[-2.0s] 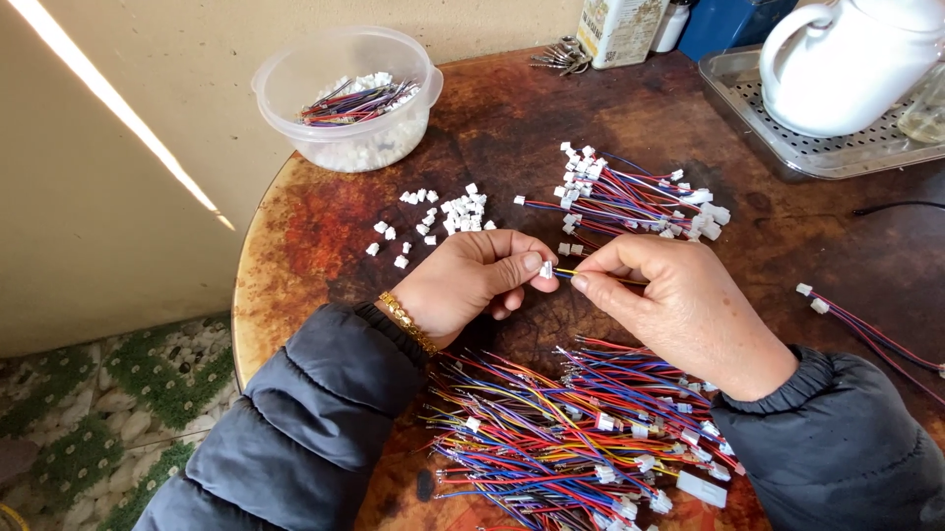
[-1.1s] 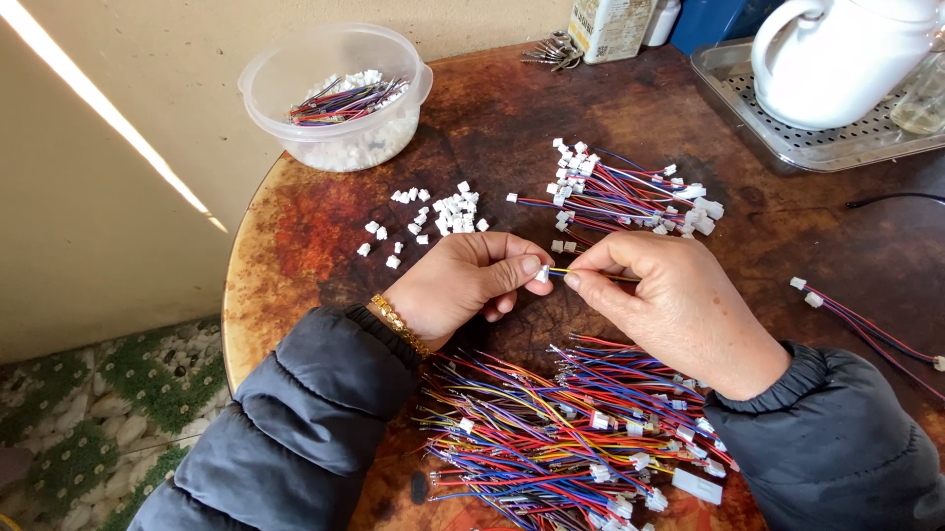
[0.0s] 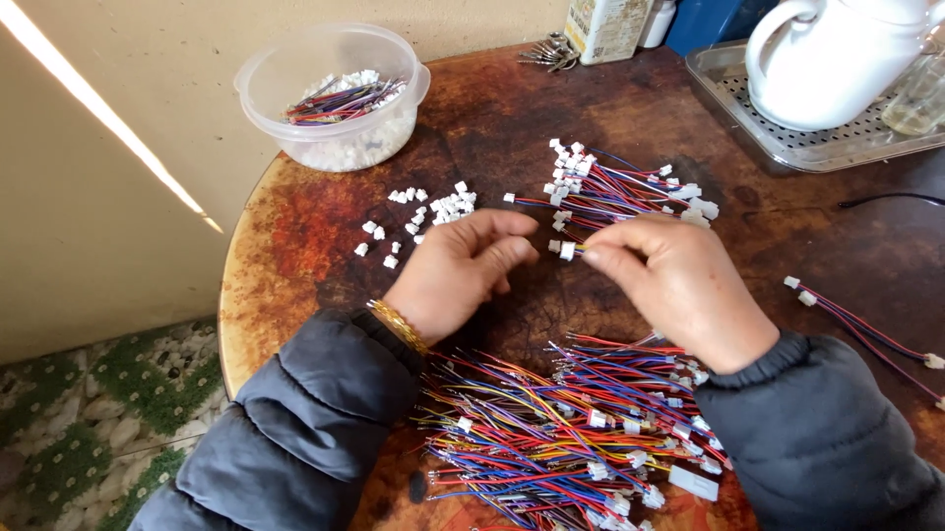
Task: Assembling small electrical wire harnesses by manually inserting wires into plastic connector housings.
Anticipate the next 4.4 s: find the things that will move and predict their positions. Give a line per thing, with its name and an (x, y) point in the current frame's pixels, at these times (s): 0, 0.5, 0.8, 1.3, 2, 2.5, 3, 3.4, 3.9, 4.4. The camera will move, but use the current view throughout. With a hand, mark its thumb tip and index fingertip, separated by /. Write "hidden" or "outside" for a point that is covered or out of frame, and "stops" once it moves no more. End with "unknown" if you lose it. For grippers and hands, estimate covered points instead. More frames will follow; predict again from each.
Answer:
red and black wire harness: hidden hidden (616, 338) (621, 340) (591, 312) (573, 284) (572, 271) (569, 273) (571, 265) (563, 272)
left hand: (524, 247)/(534, 232) (531, 273)/(546, 262) (538, 283)/(549, 277) (568, 343)/(576, 312) (561, 303)/(566, 285) (552, 283)/(552, 289) (419, 209)/(422, 207) (414, 243)/(417, 248) (528, 263)/(537, 253) (532, 265)/(551, 260)
right hand: (587, 252)/(585, 254) (619, 283)/(609, 277) (652, 335)/(642, 332) (646, 339)/(647, 341) (604, 323)/(622, 326) (581, 291)/(583, 293) (587, 277)/(597, 294) (585, 281)/(587, 293) (584, 272)/(583, 280) (578, 278)/(581, 286)

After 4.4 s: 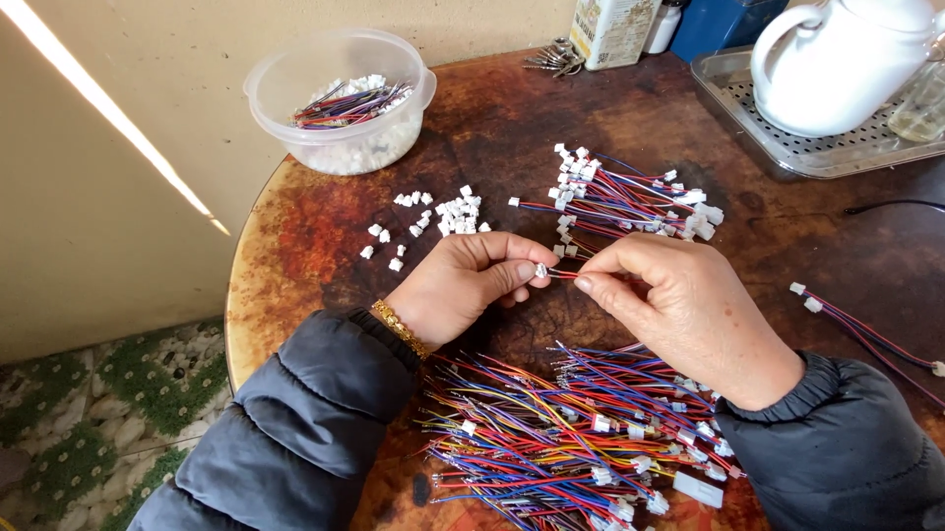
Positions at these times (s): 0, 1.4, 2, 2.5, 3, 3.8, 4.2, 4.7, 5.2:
red and black wire harness: (567, 274) (599, 258) (609, 258) (609, 258) (609, 258) hidden hidden hidden hidden
white connector housing: (542, 271) (571, 247) (563, 249) (563, 249) hidden hidden hidden hidden hidden
pink and white wire harness: hidden hidden (633, 346) (611, 330) (608, 278) (597, 283) (560, 283) (575, 272) (574, 270)
left hand: (537, 268)/(556, 263) (501, 227)/(508, 215) (576, 361)/(588, 322) (557, 362)/(558, 360) (550, 295)/(564, 273) (548, 284)/(549, 297) (548, 286)/(545, 295) (397, 241)/(383, 247) (419, 248)/(404, 243)
right hand: (583, 281)/(585, 288) (610, 263)/(599, 254) (651, 341)/(651, 334) (664, 313)/(666, 318) (678, 270)/(683, 268) (612, 264)/(621, 245) (566, 288)/(567, 292) (588, 279)/(592, 294) (589, 277)/(591, 292)

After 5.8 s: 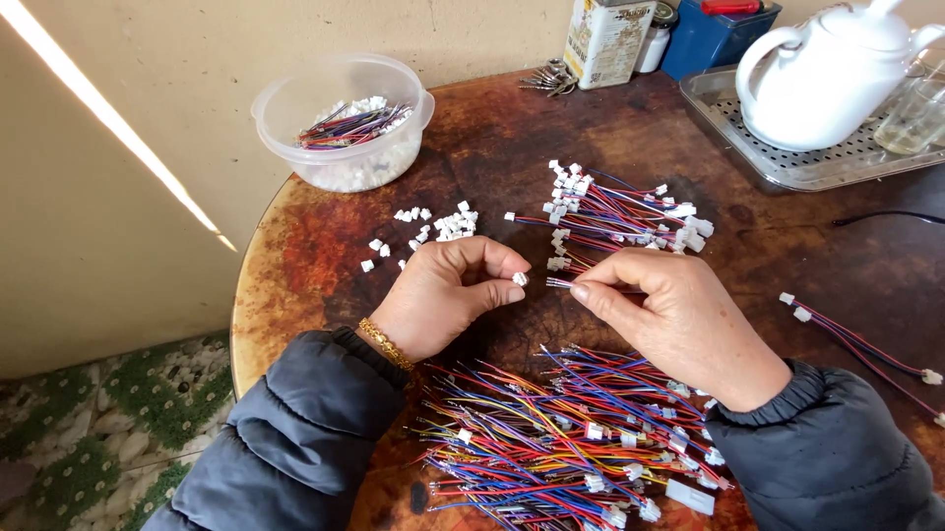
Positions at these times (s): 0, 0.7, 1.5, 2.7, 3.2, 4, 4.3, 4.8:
pink and white wire harness: (564, 285) (551, 297) (551, 299) (596, 271) (616, 271) stops
white connector housing: (520, 277) (529, 294) (531, 297) (572, 261) (585, 250) stops
blue and red wire harness: hidden hidden hidden hidden hidden (616, 362) (611, 363) (605, 337)
left hand: (522, 292)/(523, 274) (533, 306)/(537, 293) (537, 310)/(543, 295) (400, 256)/(383, 225) (446, 255)/(453, 220) (482, 254)/(470, 245) (493, 246)/(478, 242) (548, 264)/(544, 271)
right hand: (576, 291)/(575, 301) (565, 305)/(565, 311) (563, 306)/(566, 311) (627, 275)/(605, 256) (625, 270)/(614, 245) (675, 342)/(655, 329) (669, 346)/(660, 337) (664, 326)/(653, 321)

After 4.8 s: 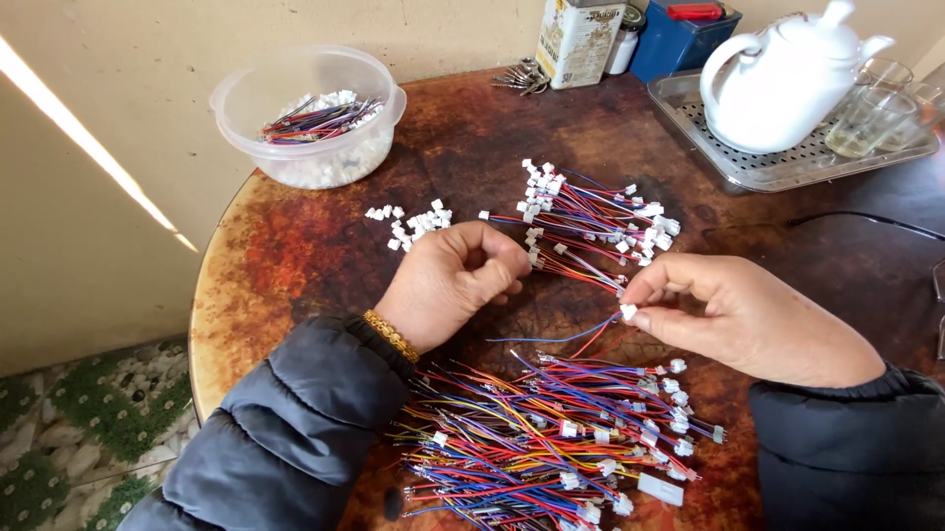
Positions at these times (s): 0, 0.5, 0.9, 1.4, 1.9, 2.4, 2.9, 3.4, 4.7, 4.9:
blue and red wire harness: (579, 333) (577, 281) (579, 276) (575, 264) (552, 272) (564, 261) (549, 282) (541, 260) stops
left hand: (524, 262)/(519, 269) (513, 255)/(534, 266) (520, 249)/(528, 288) (513, 257)/(519, 253) (537, 269)/(544, 263) (513, 241)/(518, 243) (528, 264)/(529, 267) (520, 248)/(524, 249) (504, 225)/(529, 236) (508, 228)/(532, 241)
right hand: (635, 321)/(625, 317) (650, 287)/(646, 273) (654, 283)/(648, 267) (646, 273)/(641, 263) (546, 286)/(549, 257) (586, 270)/(576, 282) (569, 283)/(555, 293) (552, 258)/(540, 264) (565, 254)/(552, 263) (566, 257)/(552, 266)

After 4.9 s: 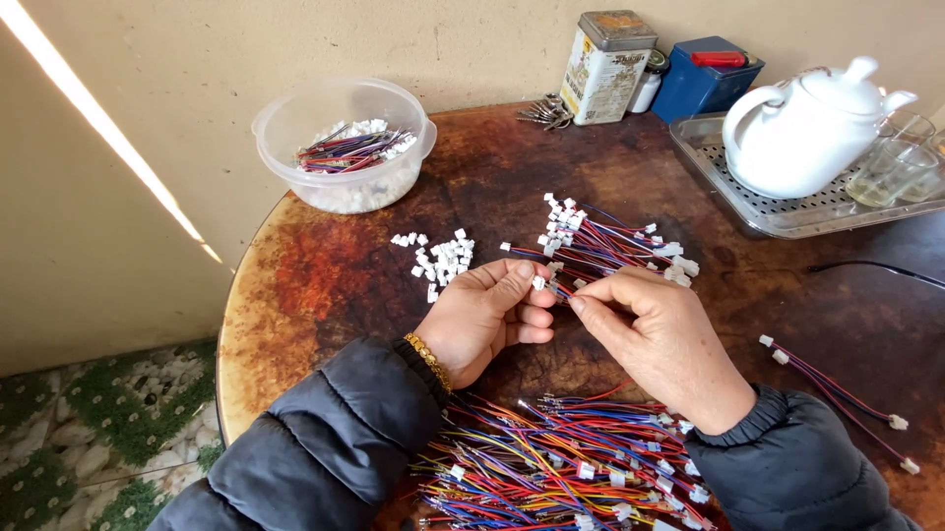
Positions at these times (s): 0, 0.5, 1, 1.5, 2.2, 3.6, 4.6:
white connector housing: (539, 282) (537, 281) (543, 287) (545, 291) (546, 295) (555, 302) (554, 301)
left hand: (529, 264)/(551, 277) (529, 263)/(549, 276) (535, 267)/(554, 282) (540, 270)/(554, 285) (544, 275)/(554, 290) (554, 291)/(564, 296) (548, 299)/(558, 299)
right hand: (585, 297)/(572, 306) (584, 300)/(574, 308) (582, 300)/(575, 313) (580, 304)/(579, 322) stops

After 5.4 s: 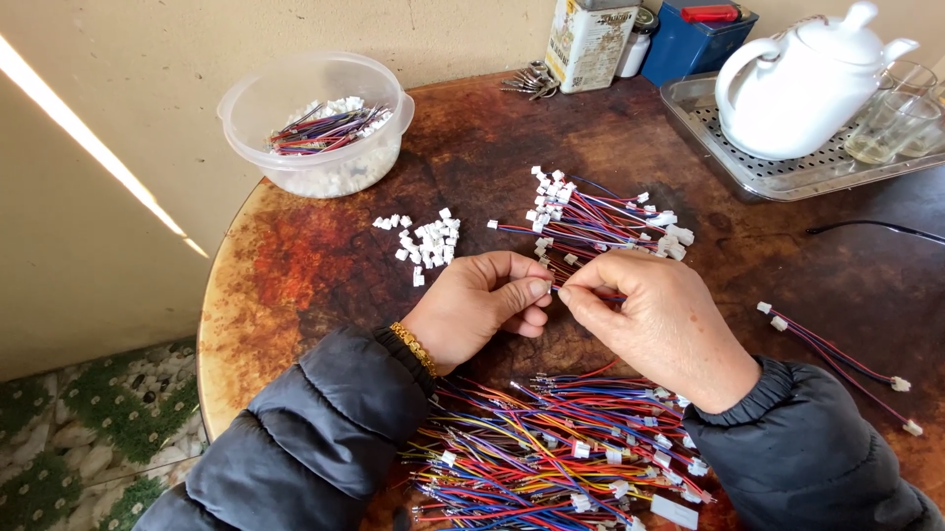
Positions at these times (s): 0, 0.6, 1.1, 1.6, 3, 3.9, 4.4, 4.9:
blue and red wire harness: (560, 288) (592, 275) (592, 275) (592, 275) hidden hidden hidden hidden
red wire harness: (600, 367) (600, 367) (620, 324) (619, 307) (599, 321) (541, 265) (559, 248) (559, 253)
left hand: (543, 281)/(550, 281) (559, 318)/(559, 312) (551, 301)/(562, 297) (558, 349)/(563, 343) (544, 312)/(555, 307) (524, 266)/(534, 239) (467, 266)/(455, 239) (465, 276)/(467, 258)
right hand: (572, 286)/(569, 295) (626, 291)/(606, 278) (677, 322)/(681, 317) (676, 292)/(688, 282) (594, 281)/(598, 273) (558, 275)/(552, 270) (577, 262)/(571, 260) (581, 264)/(571, 254)

